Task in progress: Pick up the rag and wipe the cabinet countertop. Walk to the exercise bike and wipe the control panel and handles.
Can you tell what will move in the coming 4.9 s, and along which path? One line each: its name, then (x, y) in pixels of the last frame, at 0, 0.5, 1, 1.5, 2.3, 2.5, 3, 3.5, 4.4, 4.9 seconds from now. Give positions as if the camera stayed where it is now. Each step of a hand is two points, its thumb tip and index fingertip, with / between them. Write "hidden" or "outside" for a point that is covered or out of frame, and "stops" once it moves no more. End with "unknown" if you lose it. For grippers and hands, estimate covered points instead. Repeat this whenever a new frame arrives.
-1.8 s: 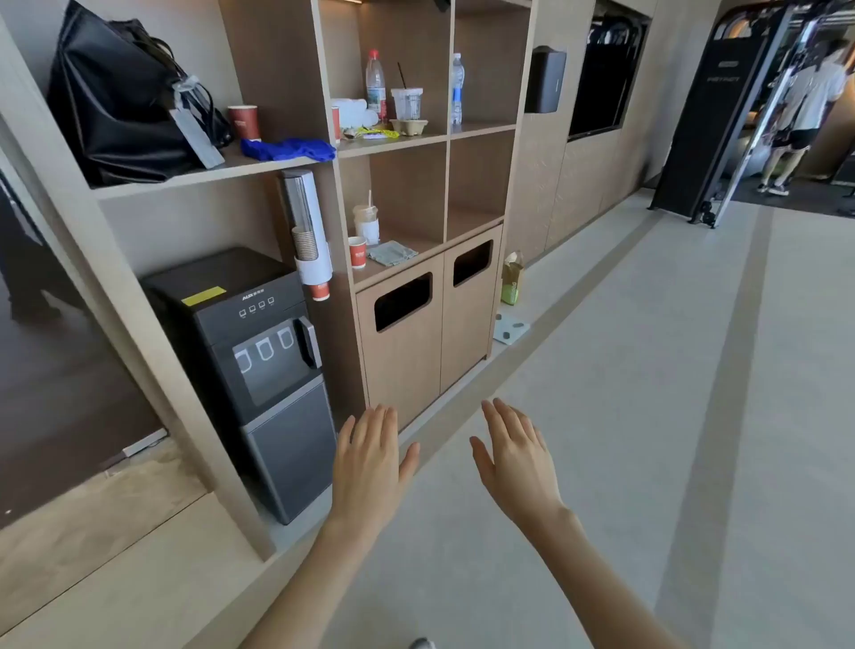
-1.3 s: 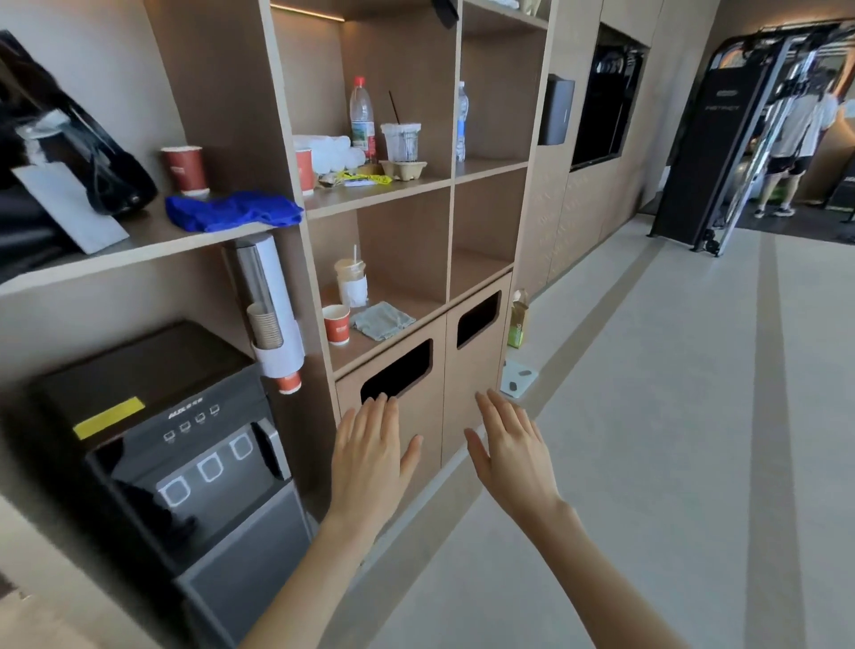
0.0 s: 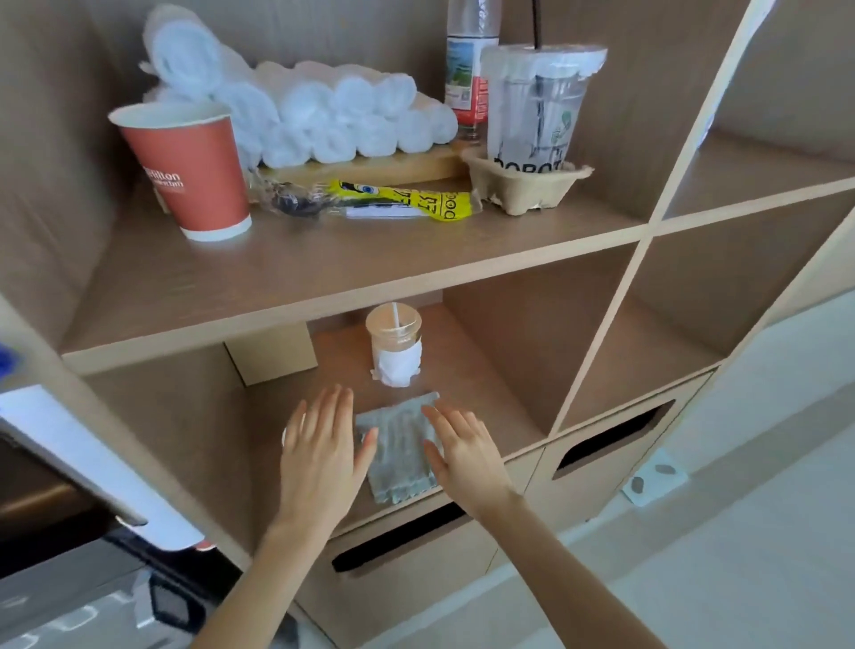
grey-green rag: (398, 447) (398, 447) (402, 442) (397, 449) (399, 453) (398, 445) (402, 429) outside hidden hidden
left hand: (370, 427)/(341, 405) (328, 451)/(300, 432) (323, 448)/(290, 436) (319, 455)/(288, 437) (321, 446)/(291, 429) (314, 443)/(289, 421) (325, 461)/(296, 436) outside unknown
right hand: (430, 442)/(428, 410) (391, 452)/(393, 420) (379, 451)/(378, 424) (393, 452)/(396, 448) (400, 462)/(402, 452) (400, 453)/(400, 439) (402, 435)/(401, 418) outside unknown

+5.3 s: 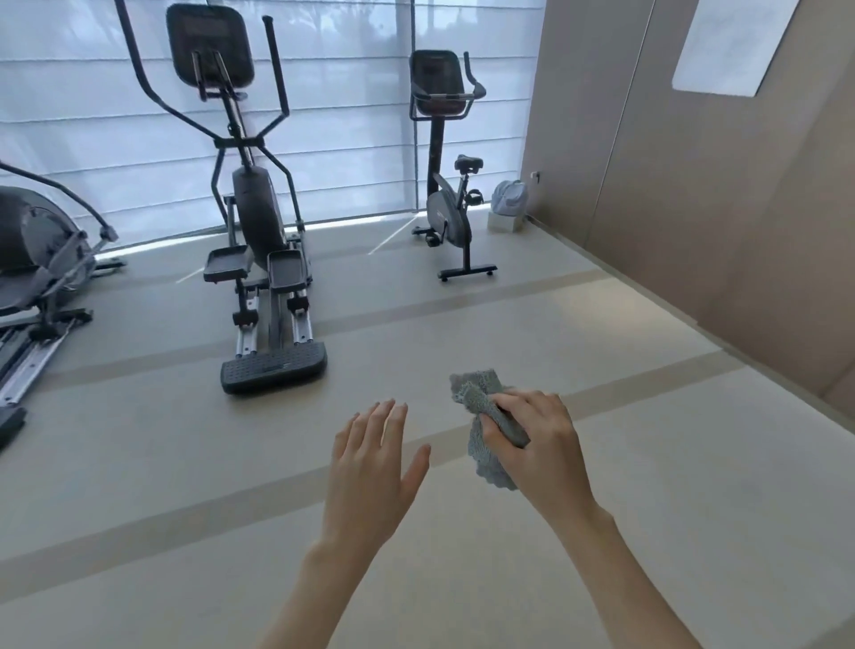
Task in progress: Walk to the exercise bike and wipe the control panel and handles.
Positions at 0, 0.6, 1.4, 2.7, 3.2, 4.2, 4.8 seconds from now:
grey-green rag: (486, 415) (436, 241) (427, 169) (392, 117) (385, 111) (389, 89) (403, 78)
left hand: (422, 443)/(398, 412) (405, 253)/(393, 245) (407, 173)/(398, 174) (380, 120)/(375, 120) (374, 112)/(370, 111) (380, 91)/(379, 89) (399, 75)/(403, 71)
right hand: (490, 418)/(493, 403) (437, 242)/(440, 236) (428, 170)/(430, 166) (392, 117)/(393, 116) (385, 110)/(386, 108) (389, 88)/(390, 88) (402, 78)/(405, 76)

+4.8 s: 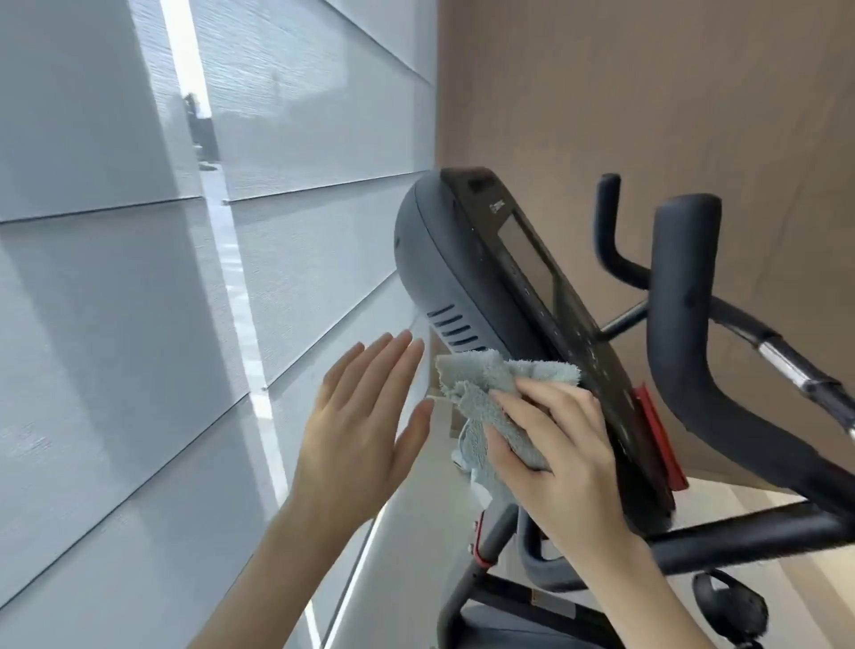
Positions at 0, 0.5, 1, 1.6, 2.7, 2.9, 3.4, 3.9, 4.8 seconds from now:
grey-green rag: (486, 409) (676, 289) (655, 226) (654, 226) (663, 253) (657, 301) (648, 289) (644, 290) (648, 320)
left hand: (425, 389)/(411, 342) (502, 347)/(505, 299) (505, 341)/(505, 298) (499, 338)/(502, 298) (498, 341)/(505, 301) (496, 340)/(503, 300) (506, 344)/(511, 304) (504, 345)/(514, 309) (505, 353)/(515, 316)
right hand: (493, 414)/(496, 389) (680, 294)/(706, 259) (657, 224)/(664, 197) (660, 234)/(668, 205) (665, 263)/(687, 213) (661, 321)/(681, 270) (658, 308)/(655, 281) (646, 291)/(654, 273) (637, 329)/(651, 307)

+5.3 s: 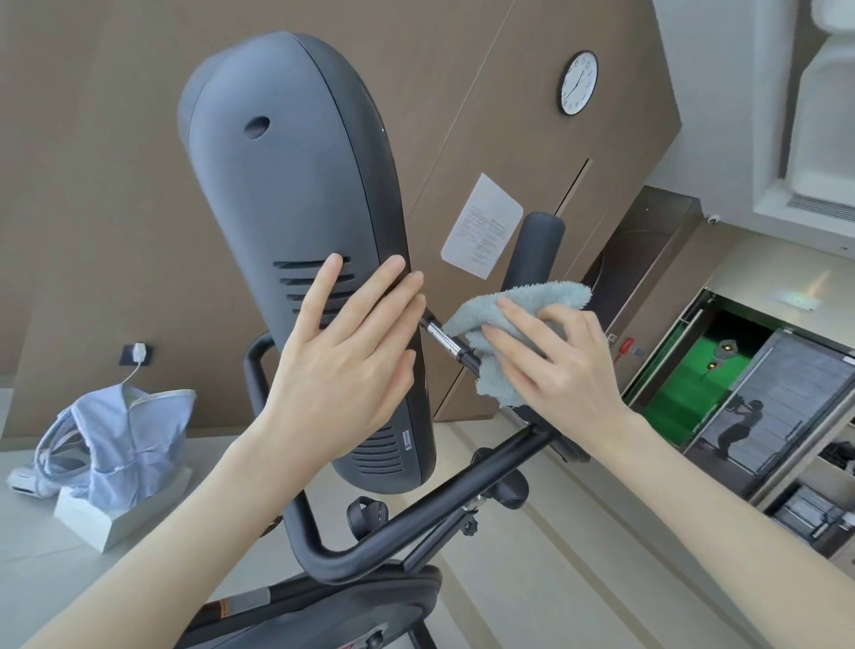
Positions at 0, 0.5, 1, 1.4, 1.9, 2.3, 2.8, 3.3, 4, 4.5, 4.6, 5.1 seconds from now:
grey-green rag: (502, 329) (506, 328) (512, 304) (511, 311) (512, 304) (512, 337) (515, 329) (528, 336) (540, 279) (581, 285) (559, 274) (545, 384)
left hand: (402, 332)/(404, 286) (401, 333)/(406, 285) (400, 332)/(408, 283) (399, 334)/(409, 283) (400, 335)/(408, 284) (401, 334)/(403, 283) (472, 349)/(471, 299) (514, 367)/(512, 313) (530, 370)/(527, 314) (535, 351)/(534, 294) (534, 348)/(533, 289) (532, 355)/(540, 296)
right hand: (506, 334)/(495, 321) (493, 347)/(499, 332) (520, 310)/(506, 292) (510, 317)/(510, 292) (512, 311)/(508, 294) (512, 344)/(501, 330) (520, 333)/(508, 318) (535, 340)/(525, 331) (538, 282)/(551, 253) (588, 277)/(595, 243) (566, 266)/(572, 230) (534, 380)/(536, 342)

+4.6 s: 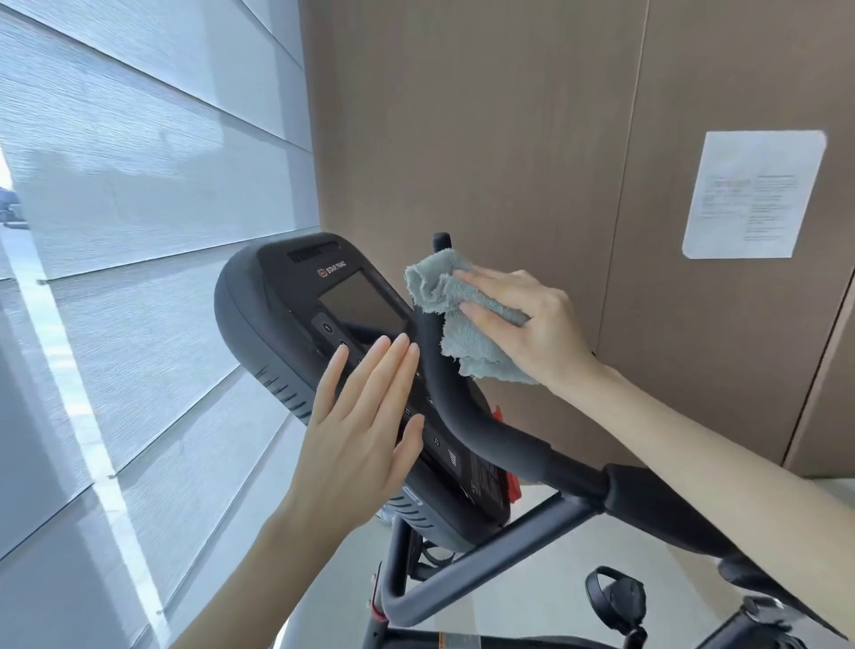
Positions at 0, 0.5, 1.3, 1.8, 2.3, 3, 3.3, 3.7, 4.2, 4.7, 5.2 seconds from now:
grey-green rag: (462, 316) (509, 436) (559, 465) (492, 452) (518, 395) (625, 459) (576, 475) (615, 494) (602, 473) (612, 460) (682, 497)
left hand: (412, 406)/(405, 347) (428, 411)/(423, 350) (423, 420)/(435, 362) (406, 429)/(431, 368) (433, 448)/(439, 380) (486, 489)/(474, 427) (483, 492)/(473, 426) (482, 489)/(474, 426) (505, 493)/(497, 434) (529, 499)/(522, 438) (525, 505)/(515, 446)
right hand: (465, 305)/(463, 266) (500, 432)/(477, 390) (562, 464)/(522, 433) (534, 462)/(491, 460) (510, 389)/(487, 363) (609, 461)/(588, 464) (575, 484)/(534, 464) (630, 507)/(597, 498) (594, 472)/(557, 450) (594, 450)/(560, 435) (672, 482)/(631, 461)

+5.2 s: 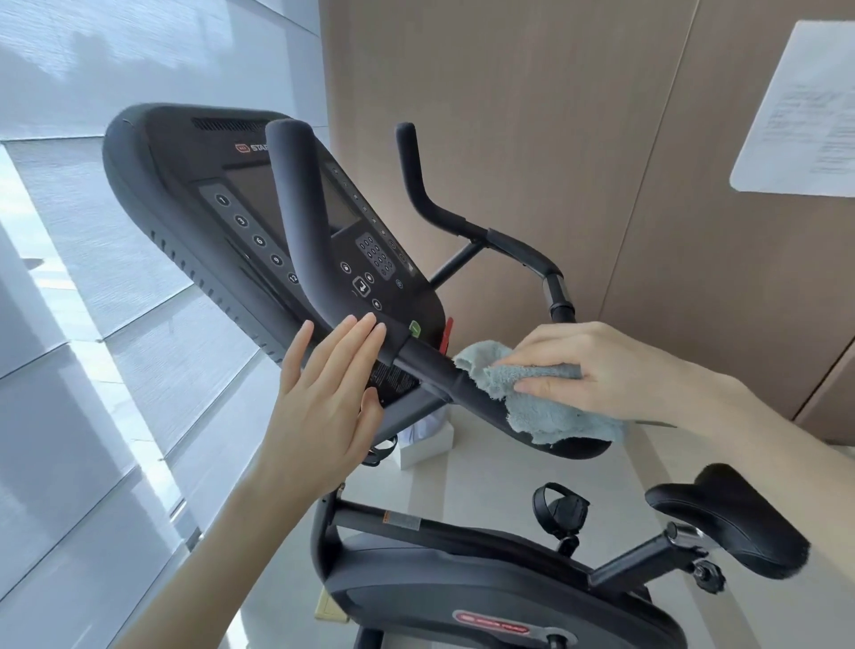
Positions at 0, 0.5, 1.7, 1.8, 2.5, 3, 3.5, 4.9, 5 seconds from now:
grey-green rag: (524, 393) (475, 405) (590, 422) (606, 424) (562, 403) (590, 356) (596, 405) (648, 383) (628, 408)
left hand: (363, 382)/(374, 329) (386, 397)/(390, 344) (499, 444)/(469, 385) (516, 447)/(487, 389) (516, 451)/(488, 396) (518, 450)/(495, 398) (514, 452)/(495, 401) (591, 465)/(551, 417) (592, 468)/(552, 415)
right hand: (514, 377)/(488, 356) (497, 432)/(474, 411) (593, 422)/(557, 402) (613, 433)/(578, 415) (569, 401)/(535, 385) (585, 346)/(555, 330) (595, 401)/(562, 386) (654, 390)/(629, 369) (643, 413)/(618, 393)

